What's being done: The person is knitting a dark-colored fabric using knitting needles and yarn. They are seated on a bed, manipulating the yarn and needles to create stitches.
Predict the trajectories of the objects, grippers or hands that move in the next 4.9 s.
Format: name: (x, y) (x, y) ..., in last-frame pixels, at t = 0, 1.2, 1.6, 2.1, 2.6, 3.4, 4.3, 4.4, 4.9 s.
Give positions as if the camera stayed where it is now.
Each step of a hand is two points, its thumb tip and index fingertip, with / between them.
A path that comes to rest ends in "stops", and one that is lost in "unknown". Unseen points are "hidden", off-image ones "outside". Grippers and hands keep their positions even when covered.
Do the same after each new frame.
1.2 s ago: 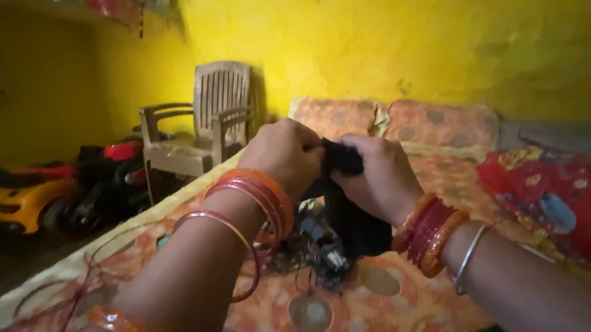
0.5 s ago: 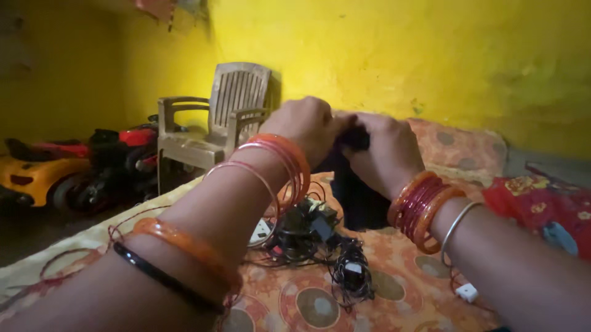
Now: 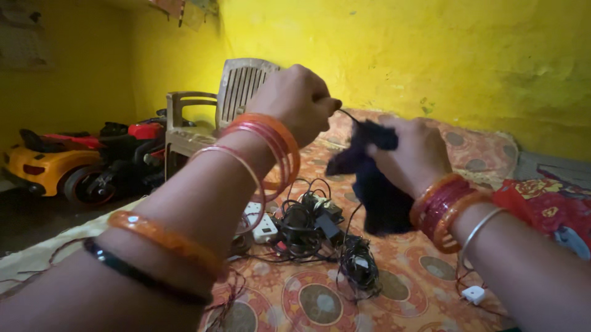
black cloth: (377, 184) (357, 191) (367, 230) (372, 206) (352, 199) (360, 226) (365, 261) (373, 249) (343, 262)
thin black cable with tangled end: (358, 264) (357, 274) (341, 135) (334, 119) (363, 277) (369, 291) (338, 195) (343, 194) (325, 186)
left hand: (334, 103)/(324, 121) (327, 117)/(318, 129) (315, 118)/(310, 127) (308, 97)/(306, 102) (328, 125)/(327, 118) (335, 151)/(333, 143) (344, 201)/(337, 200) (342, 200)/(335, 199) (324, 183)/(322, 180)
right hand: (365, 149)/(371, 136) (342, 144)/(352, 128) (347, 185)/(354, 165) (357, 163)/(363, 148) (335, 154)/(338, 119) (338, 166)/(334, 139) (349, 209)/(342, 194) (361, 203)/(355, 187) (327, 202)/(326, 175)

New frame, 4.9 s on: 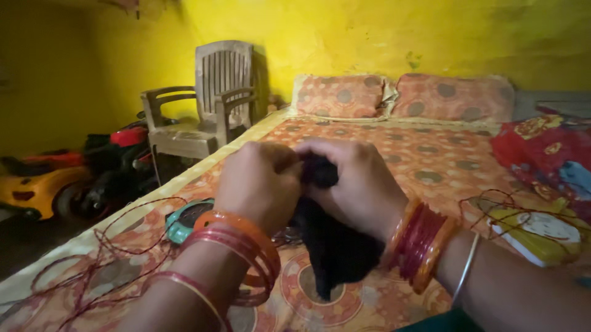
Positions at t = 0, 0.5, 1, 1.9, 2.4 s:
black cloth: (332, 242) (392, 207) (374, 199) (396, 183) (371, 224)
thin black cable with tangled end: (303, 168) (336, 166) (325, 148) (341, 118) (381, 278)
left hand: (300, 166)/(299, 162) (304, 167)/(306, 165) (298, 151)/(304, 147) (272, 126)/(286, 127) (346, 196)/(329, 191)
right hand: (308, 184)/(303, 156) (369, 166)/(365, 148) (357, 152)/(353, 137) (388, 137)/(394, 123) (348, 163)/(340, 153)

